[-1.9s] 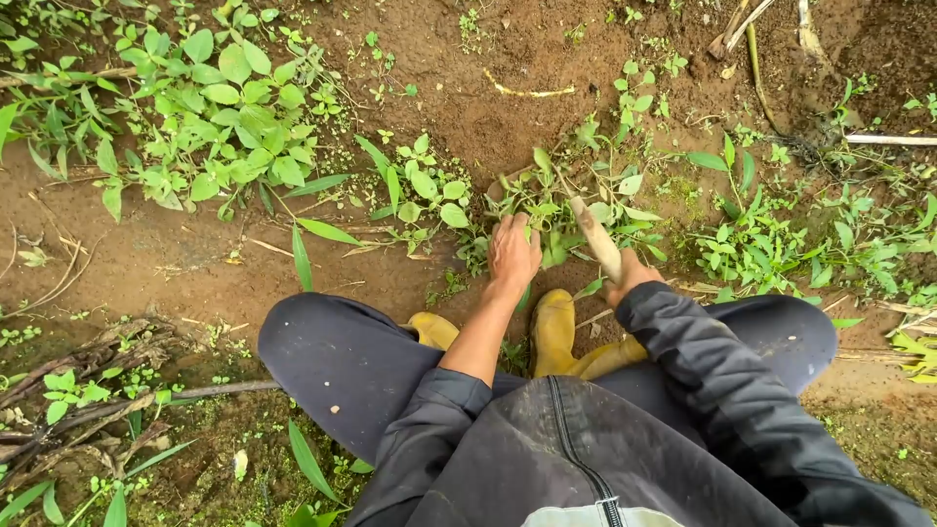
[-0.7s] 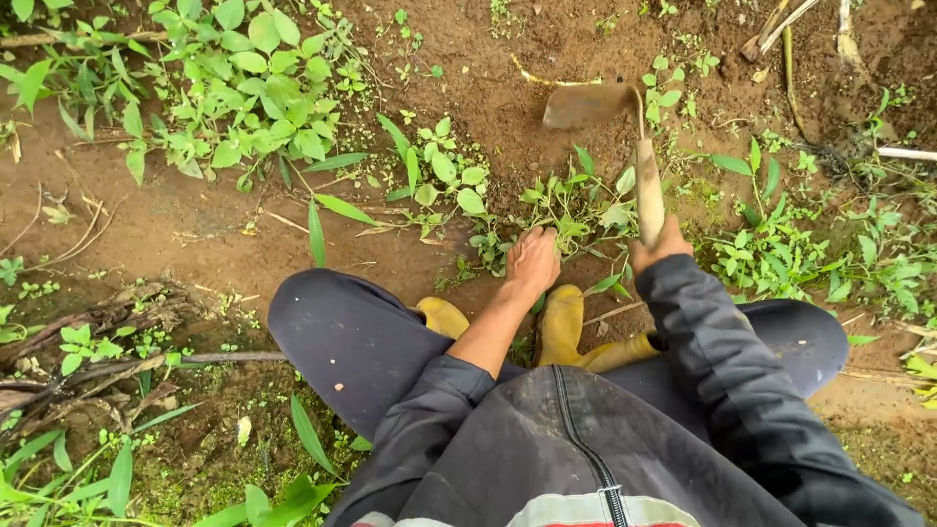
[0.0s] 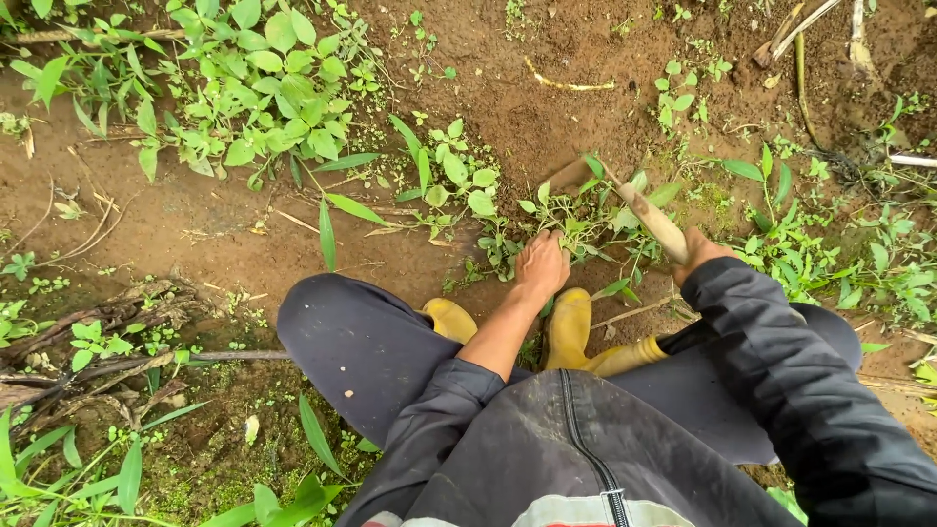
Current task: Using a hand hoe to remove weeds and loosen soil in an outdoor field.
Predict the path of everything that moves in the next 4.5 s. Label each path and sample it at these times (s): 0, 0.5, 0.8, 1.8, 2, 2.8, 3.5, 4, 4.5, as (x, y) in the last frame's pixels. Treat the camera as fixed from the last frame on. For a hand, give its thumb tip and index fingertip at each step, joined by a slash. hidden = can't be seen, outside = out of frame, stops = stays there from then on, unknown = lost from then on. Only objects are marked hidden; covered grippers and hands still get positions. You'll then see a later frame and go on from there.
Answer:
hand hoe with wooden handle: (632, 196) (622, 202) (544, 126) (535, 220) (544, 172) (510, 156) (472, 172) (506, 191) (587, 183)
tangled bunch of small-leaved weeds: (564, 221) (564, 208) (536, 234) stops
small broadleaf weed clump: (460, 176) (460, 176) (458, 144) (487, 198) (493, 194) (477, 184) (452, 185) (452, 199) (523, 207)
left hand: (564, 253)/(561, 243) (538, 207)/(541, 204) (461, 165)/(444, 137) (480, 235)/(483, 235) (479, 231)/(481, 234) (473, 222)/(463, 213) (454, 216)/(447, 211) (454, 212)/(443, 205) (517, 244)/(508, 232)
right hand: (670, 269)/(683, 251) (624, 269)/(649, 254) (535, 199)/(555, 193) (557, 281)/(571, 268) (541, 251)/(559, 235) (514, 234)/(531, 220) (509, 238)/(520, 213) (545, 260)/(554, 229) (604, 246)/(617, 227)

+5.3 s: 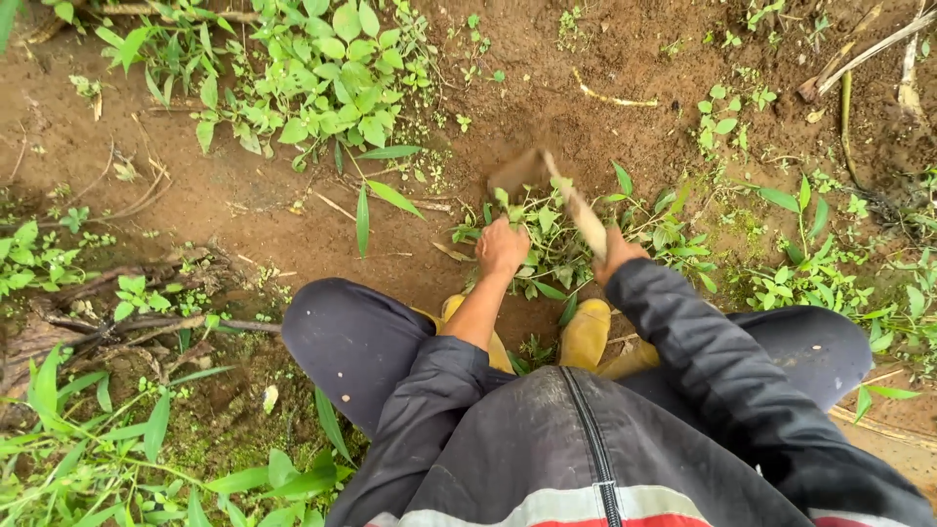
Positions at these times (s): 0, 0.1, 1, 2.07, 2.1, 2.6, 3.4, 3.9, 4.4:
hand hoe with wooden handle: (571, 201) (577, 235) (679, 16) outside outside outside outside outside outside
small broadleaf weed clump: (533, 220) (535, 226) (530, 189) stops
left hand: (519, 230)/(511, 230) (521, 233)/(511, 234) (566, 79)/(567, 74) outside outside outside outside outside outside
right hand: (590, 267)/(603, 244) (614, 296)/(622, 271) (639, 120)/(660, 102) (590, 43)/(613, 48) (592, 33)/(613, 40) (597, 19)/(626, 21) outside outside (579, 4)/outside

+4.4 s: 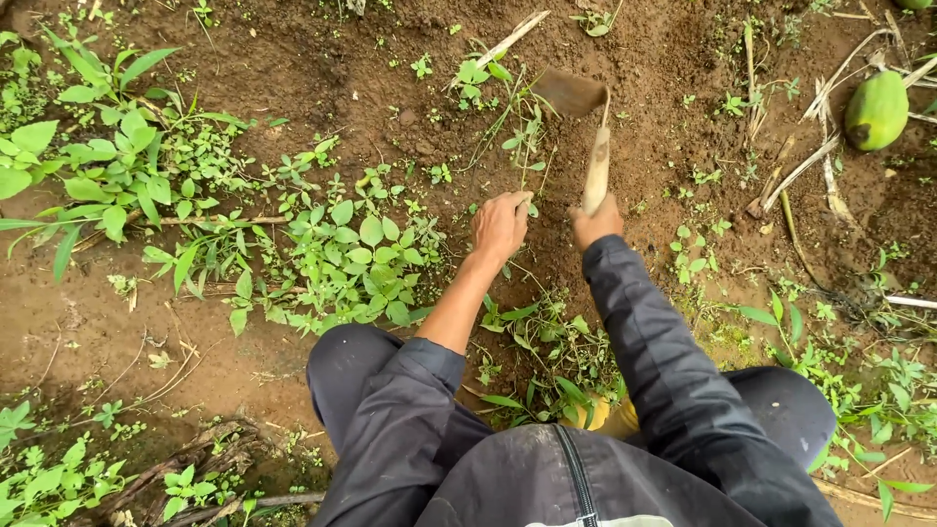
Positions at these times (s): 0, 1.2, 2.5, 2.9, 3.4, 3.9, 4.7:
hand hoe with wooden handle: (602, 141) (579, 178) (537, 110) (560, 112) (529, 178) (573, 106) (583, 225)
thin weed sprig: (526, 164) (511, 177) (481, 187) (482, 189) (482, 192) (497, 196) (521, 225)
left hand: (523, 205)/(533, 198) (507, 207)/(516, 201) (465, 210)/(474, 204) (467, 210)/(476, 204) (460, 208)/(469, 202) (478, 209)/(486, 203) (513, 232)/(503, 221)
right hand: (571, 213)/(587, 201) (561, 254)/(581, 238) (509, 190)/(531, 178) (520, 185)/(541, 176) (530, 253)/(542, 238) (545, 177)/(556, 170) (557, 295)/(575, 286)

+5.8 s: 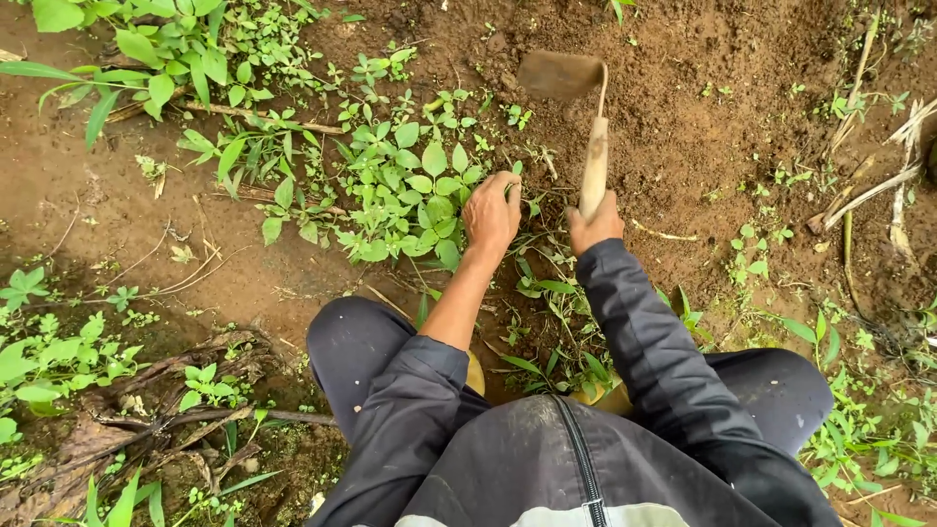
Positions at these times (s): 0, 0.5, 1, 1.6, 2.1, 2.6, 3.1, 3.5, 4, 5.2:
hand hoe with wooden handle: (599, 129) (576, 125) (575, 208) (596, 215) (605, 240) (599, 218) (598, 243) (569, 276) (563, 284) (571, 240)
thin weed sprig: (517, 176) (512, 176) (507, 190) (518, 211) (519, 214) (503, 222) (518, 222) (517, 218) (498, 213) hidden
left hand: (514, 187)/(521, 182) (507, 195)/(516, 187) (502, 207)/(510, 200) (513, 228)/(520, 220) (513, 233)/(520, 224) (495, 238)/(503, 230) (509, 238)/(517, 231) (510, 233)/(517, 225) (491, 230)/(497, 222) (453, 225)/(457, 212)
right hand: (568, 212)/(589, 202) (555, 210)/(574, 198) (566, 285)/(582, 272) (574, 292)/(590, 281) (574, 308)/(591, 302) (558, 288)/(583, 283) (561, 309)/(581, 301) (541, 342)/(562, 330) (537, 347)/(558, 339) (527, 305)/(554, 296)

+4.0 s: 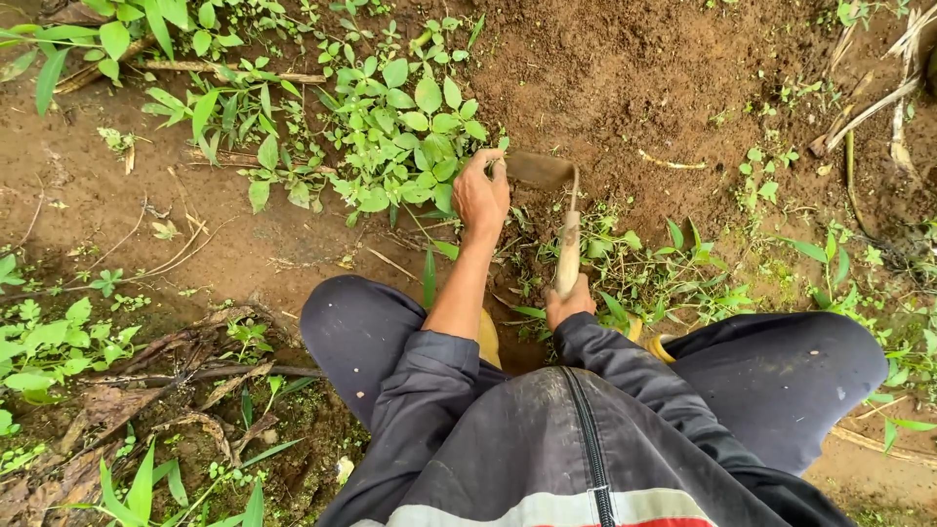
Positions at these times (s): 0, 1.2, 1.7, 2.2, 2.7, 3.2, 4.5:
hand hoe with wooden handle: (571, 222) (580, 170) (562, 166) (564, 160) (550, 145) (524, 147) (517, 179)
large broadleaf weed clump: (422, 139) (430, 133) (430, 126) (397, 202) (411, 234) (414, 237) (416, 265)
left hand: (495, 166)/(501, 157) (455, 164)/(458, 150) (455, 158)/(460, 147) (441, 201)/(434, 168) (460, 217)/(462, 220) (464, 230)/(460, 230) (466, 237)/(468, 238)
right hand: (550, 290)/(570, 281) (539, 244)/(566, 232) (532, 241)/(555, 229) (527, 237)/(547, 226) (514, 225)/(540, 212) (506, 229)/(529, 215) (524, 259)/(539, 244)

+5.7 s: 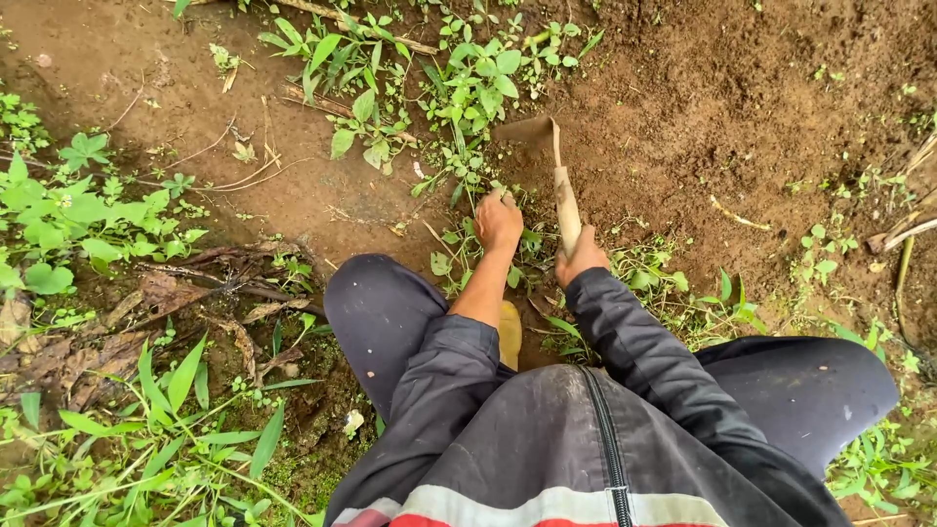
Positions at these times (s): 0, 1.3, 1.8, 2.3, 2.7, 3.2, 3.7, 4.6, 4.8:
hand hoe with wooden handle: (561, 177) (537, 211) (678, 68) (671, 69) (654, 85) (641, 103) outside (716, 29) (655, 49)
curved weed stem: (499, 192) (497, 175) (566, 109) (548, 99) (550, 98) (556, 95) (568, 67) (587, 40) (582, 53)
left hand: (503, 200)/(509, 202) (496, 192)/(502, 191) (555, 133)/(562, 121) (528, 130)/(541, 111) (533, 131)/(540, 116) (540, 130)/(546, 111) (554, 106)/(556, 86) (574, 82)/(574, 71) (567, 93)/(570, 83)
right hand: (557, 254)/(576, 241) (547, 283)/(562, 268) (614, 152)/(637, 147) (607, 151)/(628, 145) (595, 166)/(617, 162) (574, 172)/(600, 175) (652, 62)/(681, 58) (653, 109)/(682, 111) (621, 135)/(644, 131)

